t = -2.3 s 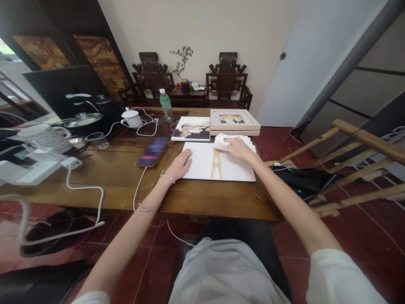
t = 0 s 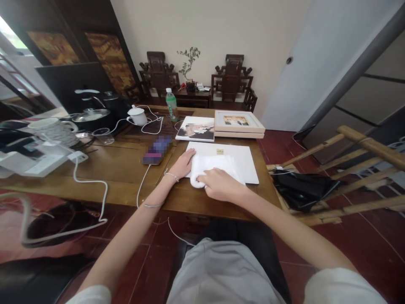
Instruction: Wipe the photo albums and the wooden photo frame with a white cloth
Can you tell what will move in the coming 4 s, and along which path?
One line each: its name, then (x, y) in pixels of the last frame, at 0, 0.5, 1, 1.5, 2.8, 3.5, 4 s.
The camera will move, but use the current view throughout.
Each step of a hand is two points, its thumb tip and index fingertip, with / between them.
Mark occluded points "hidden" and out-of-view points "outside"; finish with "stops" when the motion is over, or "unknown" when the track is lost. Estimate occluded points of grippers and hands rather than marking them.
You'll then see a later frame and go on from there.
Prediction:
white cloth: (214, 168) (210, 151) (254, 160) (254, 160) (274, 167) (258, 171) (254, 174)
black bridal photo album with white back: (220, 160) (220, 160) (221, 162) (220, 160) (222, 188) (186, 180) (183, 169)
left hand: (193, 159)/(198, 152) (189, 149)/(193, 146) (190, 158)/(189, 150) (183, 140)/(185, 136) (196, 207)/(193, 196) (172, 202)/(169, 190) (171, 191)/(168, 179)
right hand: (208, 183)/(201, 184) (202, 163)/(194, 162) (251, 179)/(239, 175) (251, 179)/(240, 175) (281, 146)/(279, 149) (241, 192)/(245, 190) (213, 141)/(209, 139)

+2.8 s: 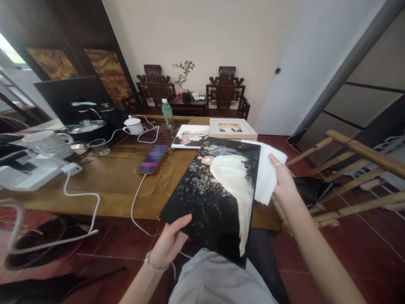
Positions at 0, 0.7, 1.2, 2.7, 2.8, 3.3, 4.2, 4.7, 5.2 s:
white cloth: (267, 171) (252, 176) (249, 180) stops
black bridal photo album with white back: (216, 194) (180, 187) (178, 177) (185, 149) (185, 147) (183, 143) hidden hidden hidden
white photo album with couple portrait: (191, 136) (191, 136) (191, 136) (186, 127) (186, 127) (189, 131) stops
left hand: (191, 215)/(188, 203) (167, 211)/(164, 198) (166, 200)/(163, 187) (185, 164)/(179, 164) (186, 160)/(184, 160) (192, 148)/(190, 147) (190, 142)/(191, 142) (190, 141)/(189, 145) (189, 142)/(189, 145)
right hand: (271, 151)/(270, 153) (237, 198)/(240, 195) (208, 148)/(204, 146) (198, 129)/(191, 127) (195, 131)/(190, 127) (195, 141)/(189, 137) (208, 131)/(205, 128) (252, 135)/(254, 136) (250, 138)/(253, 138)

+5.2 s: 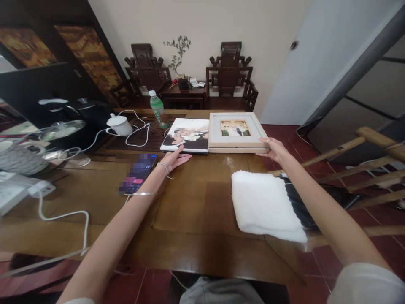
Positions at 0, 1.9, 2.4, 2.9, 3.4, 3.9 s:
white cloth: (265, 204) (260, 199) (288, 198) (350, 219) (335, 202) (255, 199)
wooden frame with golden wedding photo: (236, 128) (211, 143) (168, 195) (188, 215) (218, 221) (215, 213)
left hand: (185, 146)/(185, 149) (153, 158)/(167, 152) (97, 224)/(119, 202) (143, 225)/(150, 210) (184, 218)/(184, 215) (189, 208)/(188, 207)
right hand: (258, 140)/(263, 139) (256, 238)/(248, 229) (291, 196)/(291, 195) (392, 193)/(376, 194) (341, 198)/(382, 212) (258, 238)/(237, 226)

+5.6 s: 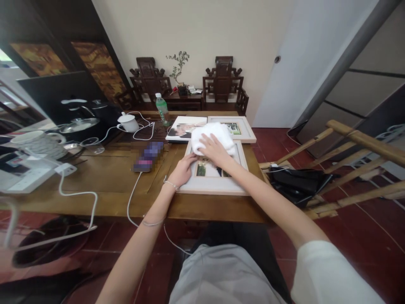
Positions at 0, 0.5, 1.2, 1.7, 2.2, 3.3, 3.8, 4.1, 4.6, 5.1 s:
white cloth: (213, 138) (241, 142) (247, 153) (256, 176) (234, 139) (235, 145) (235, 176) (237, 140) (238, 173) (233, 142)
right hand: (207, 152)/(200, 150) (235, 150)/(226, 152) (246, 167)/(234, 164) (257, 196)/(236, 189) (233, 154)/(220, 147) (233, 159)/(221, 154) (240, 194)/(218, 190) (237, 156)/(224, 150) (236, 191)/(219, 187) (229, 156)/(218, 148)

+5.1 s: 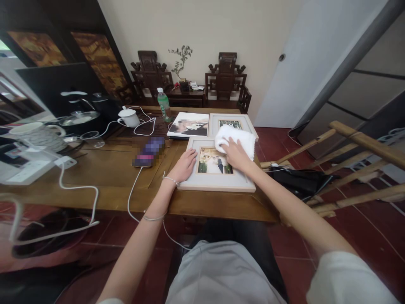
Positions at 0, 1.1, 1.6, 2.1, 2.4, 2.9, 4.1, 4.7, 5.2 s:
white cloth: (235, 141) (230, 138) (219, 173) (213, 144) (215, 163) (239, 174) (251, 150) (218, 139) (237, 136)
left hand: (195, 159)/(199, 154) (197, 159)/(200, 153) (197, 155)/(199, 151) (195, 153)/(195, 146) (193, 153)/(195, 147) (192, 160)/(198, 154) stops
right hand: (230, 154)/(220, 146) (223, 153)/(213, 146) (217, 191)/(200, 189) (201, 157)/(196, 154) (207, 180)/(197, 179) (225, 189)/(217, 185) (245, 164)/(235, 160) (212, 154)/(205, 152) (231, 145)/(225, 146)

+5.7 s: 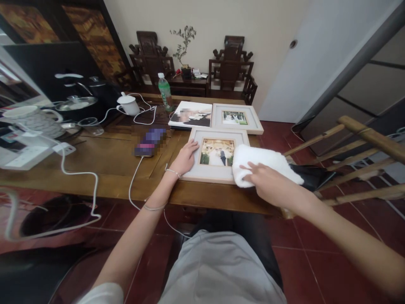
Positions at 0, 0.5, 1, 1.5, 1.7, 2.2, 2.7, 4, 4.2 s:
white cloth: (263, 165) (244, 128) (244, 169) (237, 129) (236, 137) (237, 168) (237, 129) (229, 152) (225, 168)
right hand: (259, 180)/(244, 181) (239, 142)/(231, 136) (239, 185)/(226, 183) (233, 146)/(223, 141) (229, 151)/(221, 147) (235, 185)/(219, 180) (230, 143)/(221, 137) (223, 167)/(210, 166) (221, 183)/(208, 185)

